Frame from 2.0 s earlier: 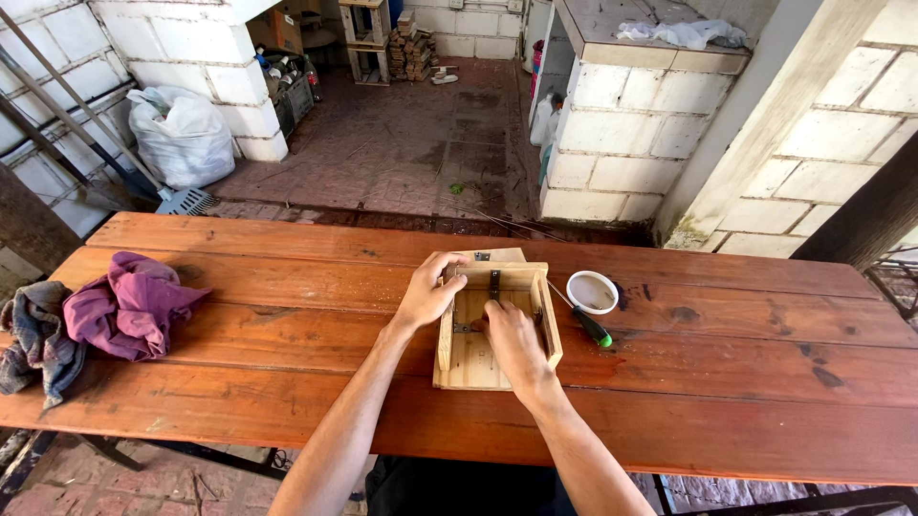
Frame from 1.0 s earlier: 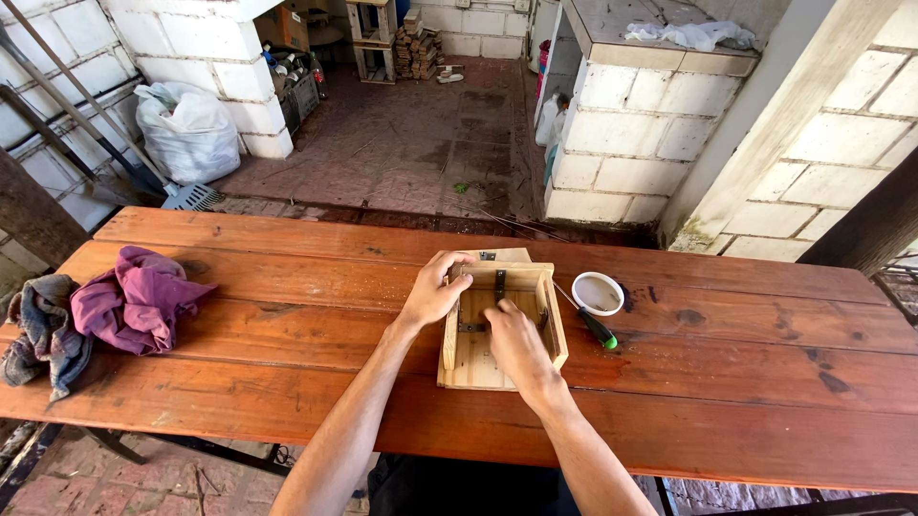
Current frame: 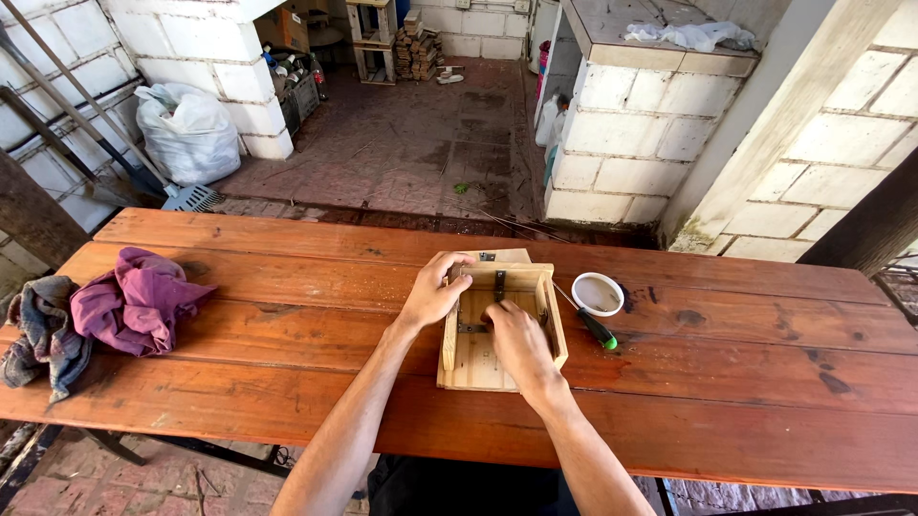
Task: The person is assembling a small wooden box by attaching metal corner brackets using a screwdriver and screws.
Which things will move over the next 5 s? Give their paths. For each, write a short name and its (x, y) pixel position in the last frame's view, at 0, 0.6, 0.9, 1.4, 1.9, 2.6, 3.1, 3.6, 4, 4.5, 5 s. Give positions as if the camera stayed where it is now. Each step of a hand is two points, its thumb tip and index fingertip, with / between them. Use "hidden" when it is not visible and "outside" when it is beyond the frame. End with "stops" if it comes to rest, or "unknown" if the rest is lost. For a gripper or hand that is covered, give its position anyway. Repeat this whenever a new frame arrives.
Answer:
right hand: (501, 332)/(488, 320) (500, 327)/(493, 323) (497, 327)/(493, 331) (480, 325)/(487, 321) (492, 327)/(492, 322) (493, 335)/(495, 324) (497, 332)/(494, 316) (502, 336)/(494, 321) (501, 330)/(494, 326) (504, 332)/(496, 325) (507, 340)/(490, 320)

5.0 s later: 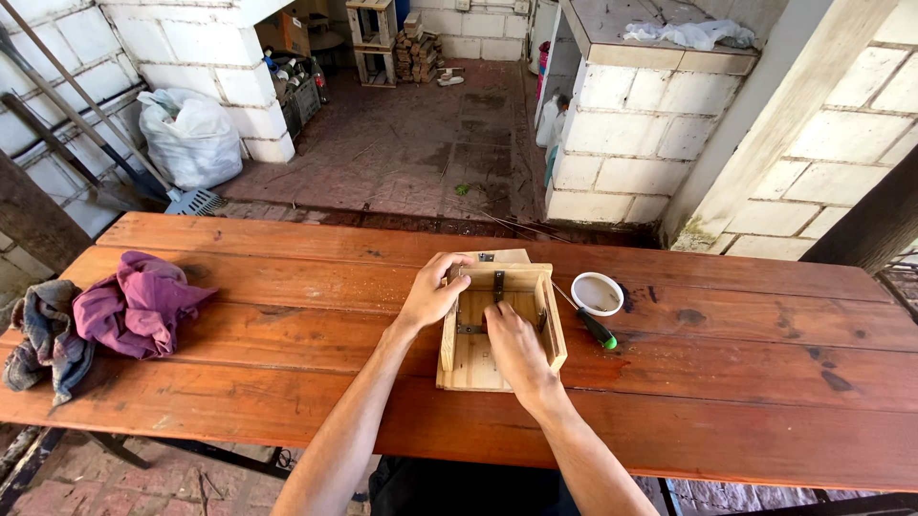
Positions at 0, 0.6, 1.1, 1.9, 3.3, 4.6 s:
screwdriver with black and green handle: (590, 321) (590, 321) (590, 321) (590, 321) (509, 264) (508, 262)
left hand: (468, 280)/(475, 262) (469, 279)/(474, 261) (469, 280)/(475, 262) (468, 281)/(473, 263) (505, 303)/(509, 296) (505, 305)/(501, 298)
right hand: (506, 340)/(489, 321) (502, 340)/(484, 324) (502, 337)/(483, 326) (523, 319)/(517, 321) (514, 257)/(511, 225) (487, 243)/(526, 237)

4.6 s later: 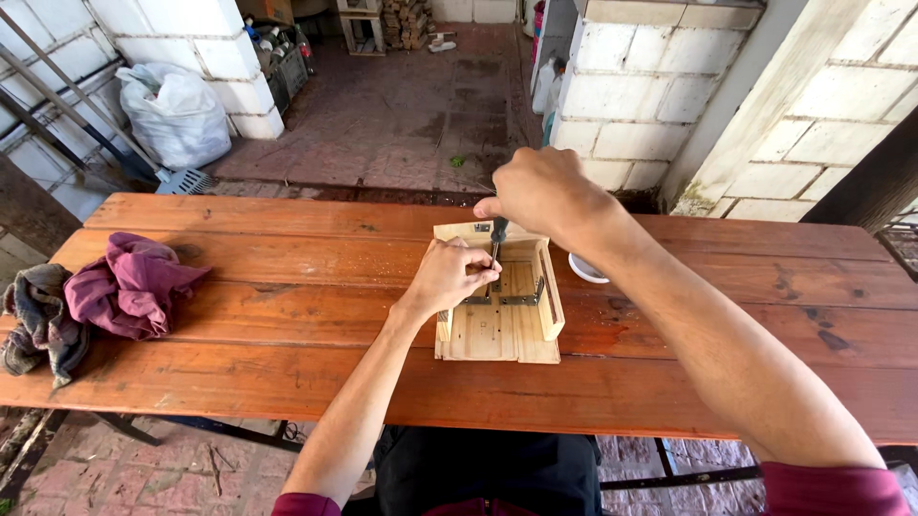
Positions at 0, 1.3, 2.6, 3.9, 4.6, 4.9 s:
screwdriver with black and green handle: (498, 234) (498, 247) (541, 211) (566, 337) stops
left hand: (497, 278)/(493, 271) (453, 247)/(458, 222) (457, 253)/(460, 229) stops
right hand: (475, 215)/(516, 208) (508, 239)/(516, 225) (537, 228)/(547, 215) (595, 237)/(602, 231) (500, 296)/(497, 300) (500, 269)/(492, 269)

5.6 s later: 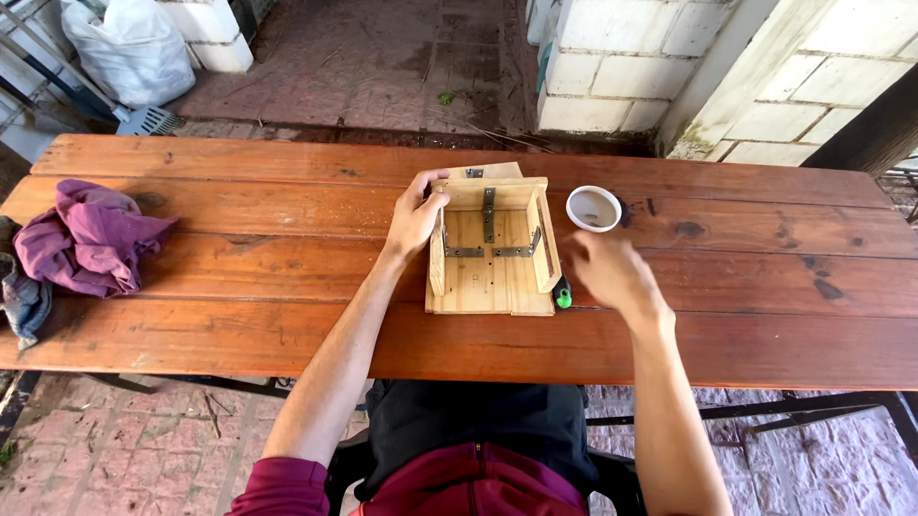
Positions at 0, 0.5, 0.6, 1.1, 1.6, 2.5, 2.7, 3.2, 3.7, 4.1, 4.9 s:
screwdriver with black and green handle: (561, 288) (575, 240) (586, 223) (558, 222) (545, 219) (497, 198) (499, 200) (492, 200) hidden hidden hidden
left hand: (446, 199)/(449, 174) (446, 201)/(449, 175) (445, 200)/(448, 175) (447, 200)/(448, 176) (450, 183)/(453, 151) (483, 236)/(490, 228) (482, 238)/(488, 231) (490, 238)/(494, 230) (498, 246)/(494, 235) (507, 248)/(486, 233) (494, 250)/(490, 246)
right hand: (567, 261)/(567, 250) (584, 254)/(583, 251) (596, 233)/(590, 242) (540, 233)/(546, 235) (554, 227)/(546, 218) (514, 192)/(502, 195) (512, 197)/(499, 203) (493, 210)/(484, 201) (469, 144)/(451, 166) (455, 144)/(452, 182) (465, 129)/(451, 162)

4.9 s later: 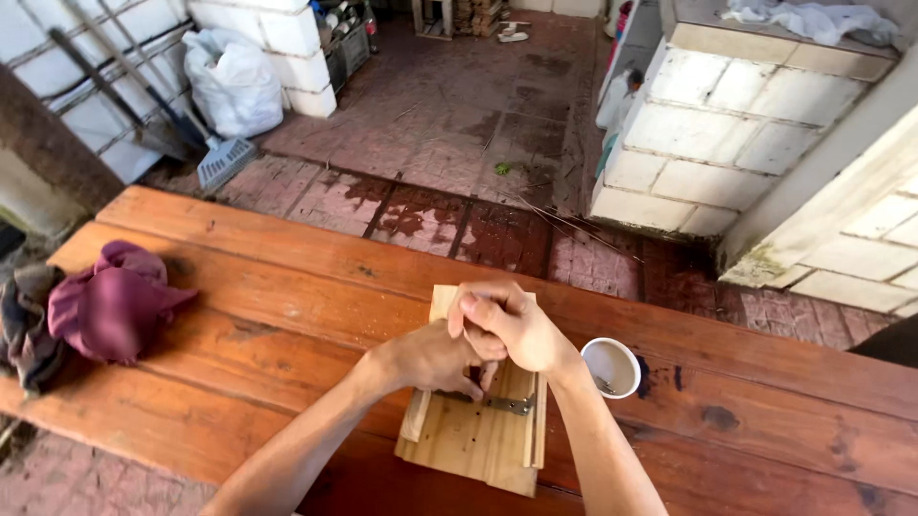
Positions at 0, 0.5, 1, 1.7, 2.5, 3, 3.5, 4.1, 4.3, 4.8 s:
screwdriver with black and green handle: hidden (423, 384) (84, 457) (207, 448) (252, 426) hidden hidden outside outside outside
wooden side panel with metal bracket: (446, 297) (446, 297) (446, 297) (446, 297) (446, 297) (446, 297) (446, 297) (446, 297) (446, 297) (488, 308)
left hand: (487, 401)/(485, 392) (481, 407)/(475, 391) (488, 395)/(497, 387) (482, 399)/(485, 386) (486, 398)/(487, 386) (487, 397)/(479, 380) (489, 397)/(486, 380) (422, 301)/(442, 302) (415, 292)/(432, 280) (439, 324)/(457, 290)
right hand: (465, 296)/(445, 325) (459, 292)/(446, 318) (498, 392)/(494, 354) (487, 389)/(501, 376) (502, 382)/(514, 372) (489, 370)/(503, 350) (491, 360)/(515, 345) (622, 412)/(637, 411) (610, 442)/(623, 435) (595, 444)/(614, 438)

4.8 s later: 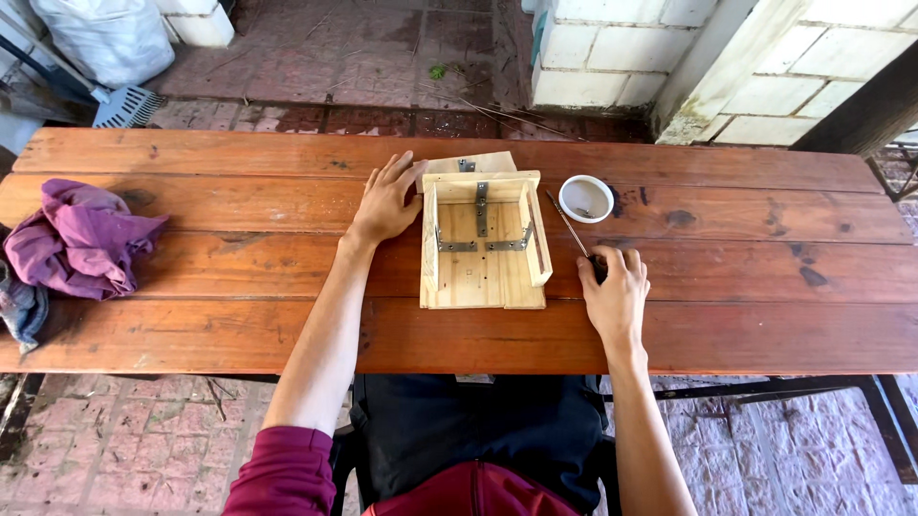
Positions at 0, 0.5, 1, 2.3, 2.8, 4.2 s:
screwdriver with black and green handle: (592, 261) (587, 257) (560, 257) stops
small wooden box with metal brackets: (483, 241) (483, 241) (483, 241) (464, 221) (456, 220) (457, 218)
wooden side panel with metal bracket: (466, 165) (418, 151) (353, 176) (360, 226) (384, 214) (399, 223)
left hand: (421, 201)/(429, 164) (387, 171)/(378, 141) (303, 215)/(283, 197) (371, 286)/(372, 275) (388, 270)/(395, 268) (399, 184)/(382, 161)
right hand: (580, 261)/(595, 253) (587, 259)/(597, 253) (586, 237)/(583, 229) (507, 196)/(524, 199) (453, 271)/(443, 250) (452, 224)/(450, 231)

